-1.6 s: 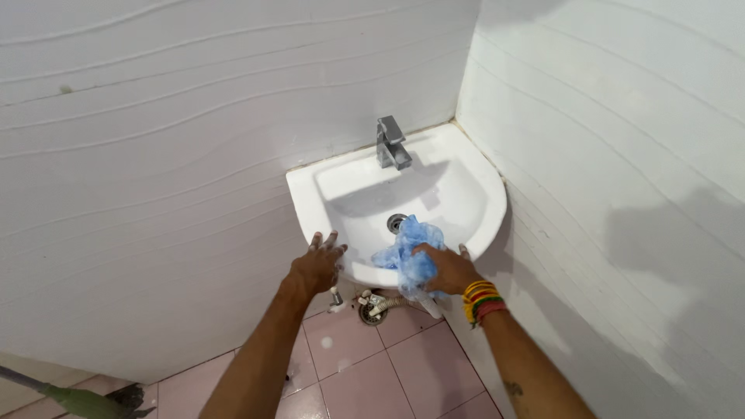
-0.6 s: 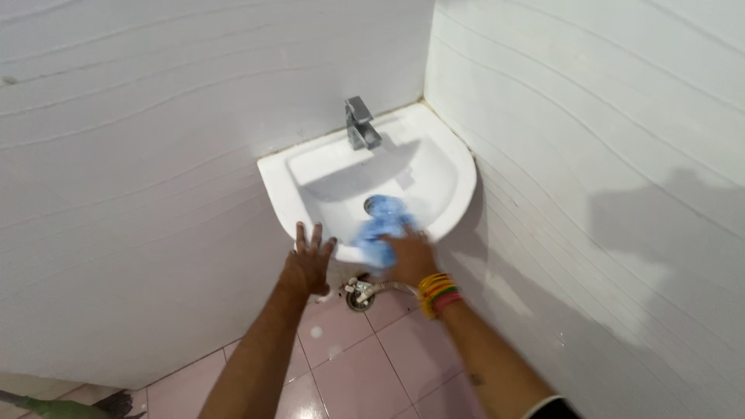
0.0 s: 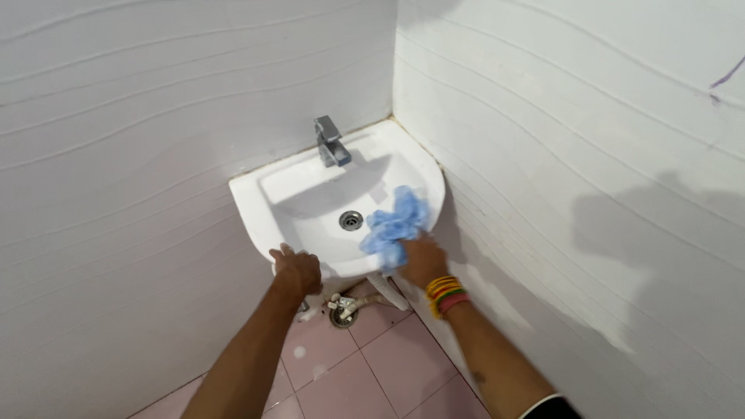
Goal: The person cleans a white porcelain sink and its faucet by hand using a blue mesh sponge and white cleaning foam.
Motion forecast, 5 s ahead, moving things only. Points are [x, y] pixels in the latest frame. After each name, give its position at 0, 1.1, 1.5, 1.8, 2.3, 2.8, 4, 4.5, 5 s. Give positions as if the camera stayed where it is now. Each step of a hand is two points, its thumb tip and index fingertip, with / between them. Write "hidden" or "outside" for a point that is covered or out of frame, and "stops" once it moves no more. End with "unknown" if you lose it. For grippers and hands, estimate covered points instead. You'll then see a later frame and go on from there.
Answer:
blue mesh sponge: [395, 226] [367, 225] [393, 205] [352, 230] [364, 234] [360, 230] [385, 194] [386, 189] [350, 216]
left hand: [318, 291]/[308, 262] [354, 268]/[357, 254] [342, 265]/[344, 248] [339, 270]/[341, 251] [344, 268]/[347, 242] [357, 255]/[356, 245] [386, 197]/[382, 193] [389, 188]/[385, 181] [337, 213]/[340, 209]
right hand: [401, 264]/[390, 242] [371, 245]/[366, 230] [407, 220]/[406, 210] [345, 263]/[347, 245] [377, 247]/[383, 231] [385, 233]/[384, 224] [421, 168]/[410, 161] stops

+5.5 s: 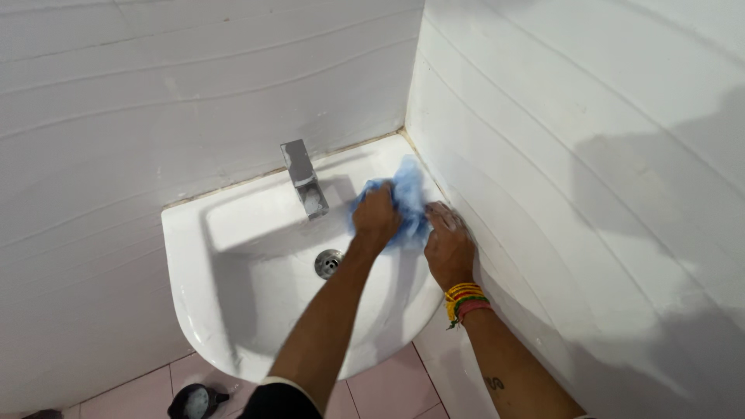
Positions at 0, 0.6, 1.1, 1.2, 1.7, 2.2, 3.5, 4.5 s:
blue mesh sponge: [396, 206] [394, 214] [364, 253] [391, 237] [340, 292] [357, 307] [274, 270] [272, 255]
left hand: [394, 207]/[391, 189] [399, 210]/[388, 201] [356, 245]/[355, 240] [391, 237]/[386, 227] [325, 311]/[328, 302] [355, 327]/[363, 298] [225, 271]/[198, 252] [199, 291]/[177, 265]
right hand: [438, 230]/[426, 214] [436, 233]/[425, 218] [436, 229]/[423, 215] [437, 226]/[423, 215] [438, 227]/[424, 206] [356, 292]/[363, 289] [252, 278]/[269, 256] [279, 262]/[290, 243]

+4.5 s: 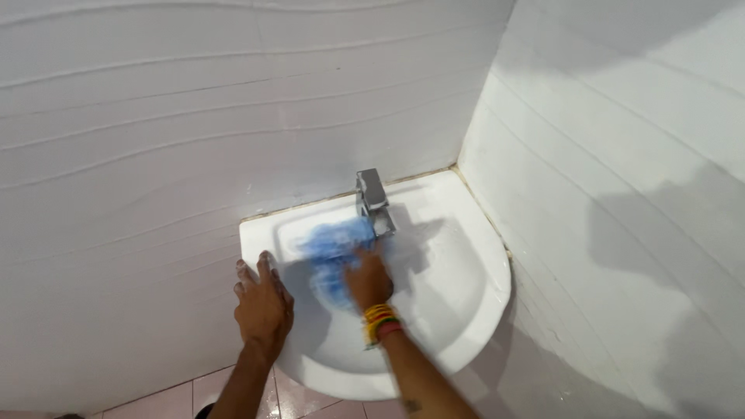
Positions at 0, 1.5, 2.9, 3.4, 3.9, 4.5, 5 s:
blue mesh sponge: [336, 258] [329, 241] [388, 266] [417, 239] [321, 239] [318, 225] [407, 235]
left hand: [278, 281]/[261, 255] [299, 269]/[282, 245] [293, 272]/[289, 245] [295, 280]/[284, 245] [293, 284]/[274, 247] [288, 281]/[266, 239] [307, 278]/[309, 240]
right hand: [343, 267]/[353, 249] [332, 276]/[321, 255] [362, 283]/[384, 254] [415, 231]/[427, 211] [334, 254]/[328, 224] [321, 232]/[324, 213] [410, 254]/[402, 217]

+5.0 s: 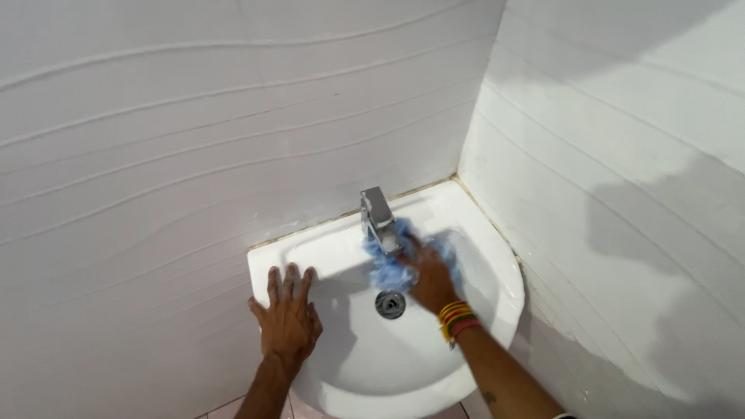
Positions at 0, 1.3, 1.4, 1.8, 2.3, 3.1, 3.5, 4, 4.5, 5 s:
blue mesh sponge: [404, 257] [445, 210] [445, 211] [463, 238] [476, 293] [426, 372] [388, 405] [391, 386] [461, 372] [382, 384]
left hand: [308, 310]/[308, 270] [303, 303]/[309, 261] [303, 302]/[309, 260] [309, 316]/[308, 262] [349, 396]/[338, 386] outside/[341, 376] outside/[326, 379] outside/[338, 369] stops
right hand: [409, 275]/[398, 240] [447, 223]/[456, 203] [442, 229]/[452, 205] [465, 265]/[458, 227] [489, 313]/[505, 274] [436, 416]/[424, 377] outside/[374, 375] [360, 410]/[352, 364] [442, 408]/[432, 362] [382, 415]/[376, 368]

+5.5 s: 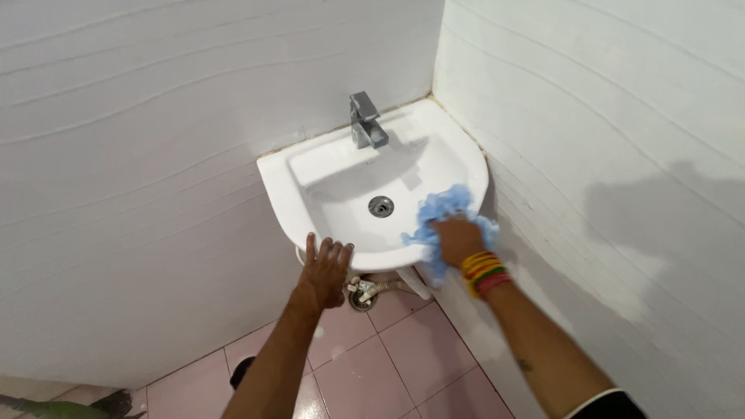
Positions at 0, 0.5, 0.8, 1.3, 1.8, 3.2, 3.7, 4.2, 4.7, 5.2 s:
blue mesh sponge: [448, 226] [399, 246] [448, 229] [408, 245] [385, 253] [445, 211] [463, 176] [465, 202] [446, 257] [381, 284]
left hand: [338, 296]/[346, 245] [338, 302]/[343, 250] [342, 297]/[346, 246] [344, 301]/[343, 249] [341, 299]/[339, 252] [424, 245]/[414, 238] [418, 242]/[411, 235] [397, 256]/[404, 244] [364, 292]/[375, 253] [347, 314]/[349, 271]
right hand: [445, 253]/[441, 222] [400, 269]/[393, 237] [433, 251]/[425, 220] [409, 263]/[398, 231] [381, 280]/[369, 245] [451, 226]/[423, 203] [464, 202]/[464, 161] [467, 208]/[476, 187] [444, 244]/[447, 231] [371, 281]/[373, 282]

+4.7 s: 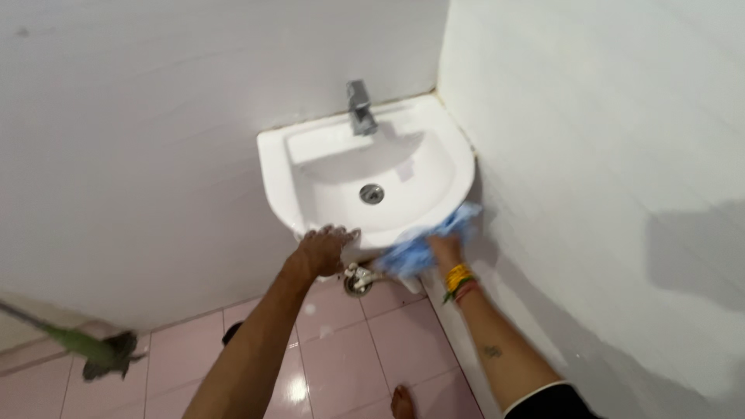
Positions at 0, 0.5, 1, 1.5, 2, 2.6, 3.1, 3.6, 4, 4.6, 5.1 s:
blue mesh sponge: [426, 244] [360, 262] [313, 237] [268, 196] [270, 170] [268, 138] [276, 171] [289, 140] [293, 135] [296, 158] [306, 173]
left hand: [339, 266]/[356, 231] [321, 283]/[329, 244] [303, 270]/[288, 235] [259, 207]/[248, 176] [266, 167]/[241, 150] [287, 160]/[270, 132] [292, 170]/[274, 140] [301, 170]/[291, 137] [311, 157]/[294, 126] [308, 185]/[293, 154] [319, 197]/[307, 167]
right hand: [424, 231]/[432, 220] [351, 257]/[355, 259] [328, 229]/[320, 224] [267, 199]/[292, 207] [300, 197]/[307, 193] [305, 194]/[308, 191] [307, 198]/[309, 193] [303, 186]/[306, 187] [301, 189]/[308, 185] [304, 198]/[318, 177] [329, 210]/[329, 213]

